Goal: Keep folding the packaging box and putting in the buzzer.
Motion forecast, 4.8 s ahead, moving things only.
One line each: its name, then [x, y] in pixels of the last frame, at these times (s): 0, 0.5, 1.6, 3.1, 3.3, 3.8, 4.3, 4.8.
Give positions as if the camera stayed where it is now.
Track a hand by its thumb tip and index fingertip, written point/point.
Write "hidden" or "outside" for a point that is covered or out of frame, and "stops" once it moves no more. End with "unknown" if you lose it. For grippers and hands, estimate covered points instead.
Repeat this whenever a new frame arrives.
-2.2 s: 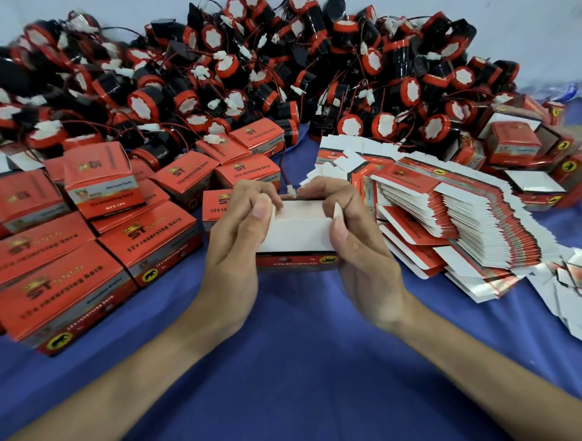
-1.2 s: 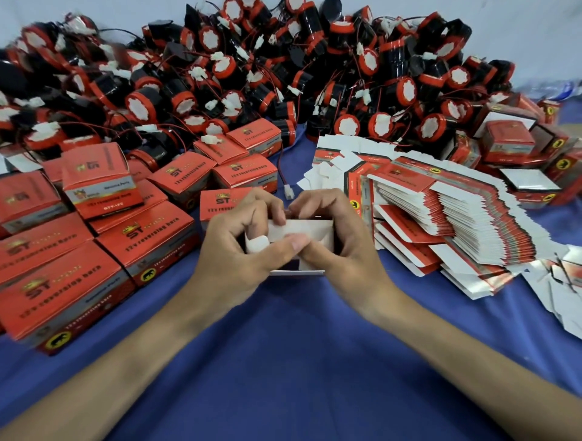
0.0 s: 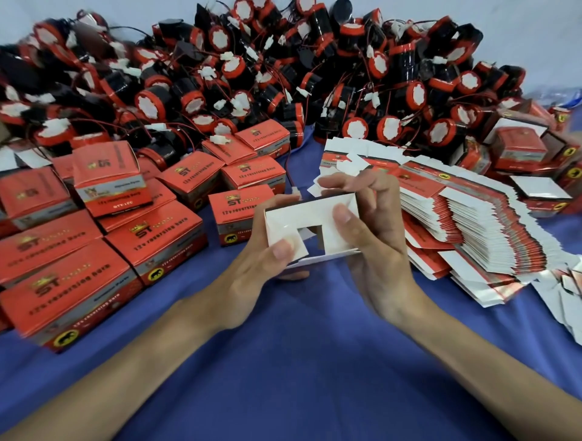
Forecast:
red cardboard packaging box: [312, 230] [300, 233] [310, 242] [295, 223] [309, 224] [322, 229] [298, 223] [295, 220]
black and red wired buzzer: [293, 134] [293, 134] [293, 134] [293, 134] [293, 134] [293, 134] [291, 130] [344, 123]
left hand: [307, 237]/[305, 201] [287, 235]/[298, 200] [304, 259]/[301, 213] [275, 204]/[282, 193] [294, 226]/[297, 206] [321, 260]/[302, 200] [310, 264]/[260, 152] [281, 227]/[279, 197]
right hand: [335, 209]/[344, 187] [303, 250]/[279, 229] [319, 250]/[320, 183] [317, 227]/[327, 164] [316, 216]/[326, 177] [344, 179]/[316, 159] [296, 147]/[285, 118] [336, 139]/[339, 94]

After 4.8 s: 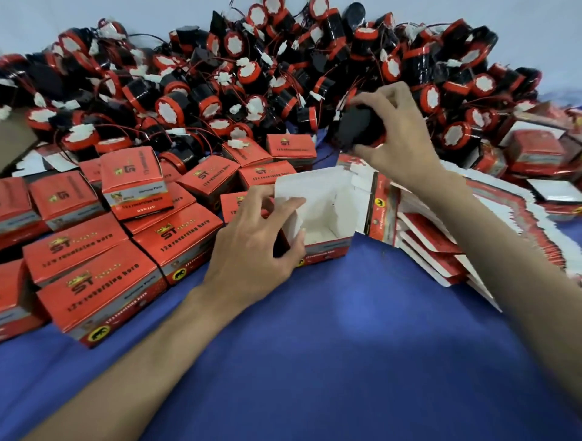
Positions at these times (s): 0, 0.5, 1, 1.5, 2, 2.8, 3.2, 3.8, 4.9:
red cardboard packaging box: [314, 223] [316, 217] [321, 209] [321, 209] [321, 209] [321, 209] [321, 209] [310, 263] [321, 251]
black and red wired buzzer: [360, 127] [312, 320] [341, 254] [320, 231] [323, 253] [343, 276] [342, 274] [307, 214] [325, 243]
left hand: [300, 229]/[297, 200] [305, 227]/[301, 188] [356, 276]/[334, 219] [333, 239]/[313, 198] [306, 238]/[317, 210] [344, 271]/[334, 238] [332, 289]/[328, 230] [287, 227]/[299, 204] [295, 224]/[293, 228]
right hand: [351, 143]/[355, 99] [304, 344]/[276, 285] [324, 280]/[340, 233] [334, 298]/[329, 210] [355, 283]/[356, 261] [352, 282]/[332, 217] [341, 293]/[345, 217] [307, 229]/[304, 173] [340, 246]/[302, 224]

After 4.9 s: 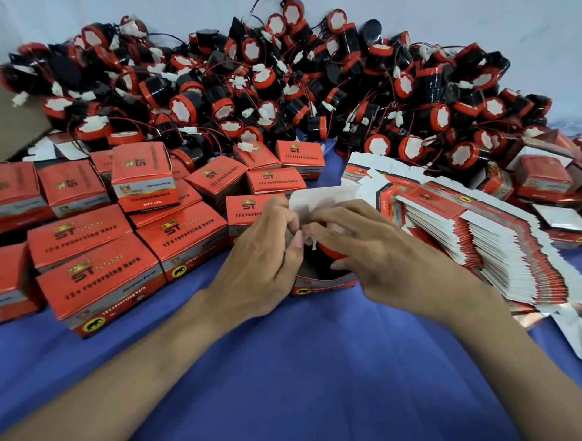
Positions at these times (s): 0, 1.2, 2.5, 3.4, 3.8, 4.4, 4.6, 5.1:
red cardboard packaging box: [323, 259] [317, 246] [319, 254] [317, 261] stops
left hand: [300, 230]/[297, 234] [296, 221]/[311, 221] [315, 240]/[295, 178] [320, 244]/[323, 219] [309, 249]/[321, 220] [309, 252]/[319, 224] [311, 257]/[321, 224] [317, 262]/[327, 229]
right hand: [342, 257]/[306, 231] [294, 247]/[292, 253] [323, 251]/[346, 220] [336, 245]/[329, 223] [336, 245]/[337, 222] [334, 253]/[331, 236] [334, 249]/[332, 228] [340, 254]/[332, 225]

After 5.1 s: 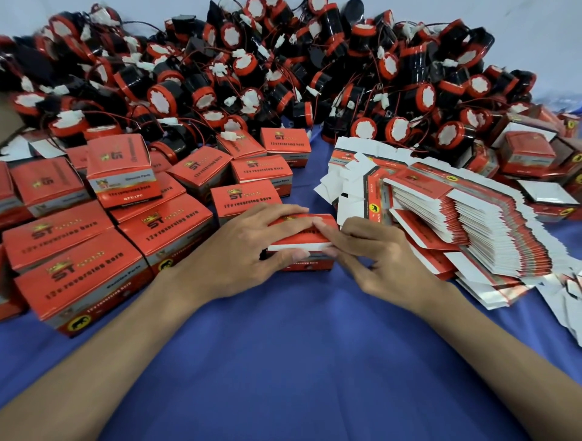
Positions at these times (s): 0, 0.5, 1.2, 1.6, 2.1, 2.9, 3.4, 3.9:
red cardboard packaging box: [301, 244] [301, 236] [324, 239] [314, 240] [309, 238] [312, 235] [321, 234] [320, 238]
left hand: [304, 248]/[314, 215] [292, 217]/[311, 199] [332, 237]/[313, 204] [313, 222]/[308, 206] [324, 234]/[305, 204] [309, 220]/[308, 204] [311, 211]/[316, 205] [332, 233]/[323, 206]
right hand: [327, 238]/[318, 210] [316, 269]/[322, 184] [325, 234]/[327, 197] [314, 223]/[312, 209] [331, 207]/[318, 201] [342, 204]/[334, 204] [333, 202]/[330, 203] [345, 200]/[331, 205]

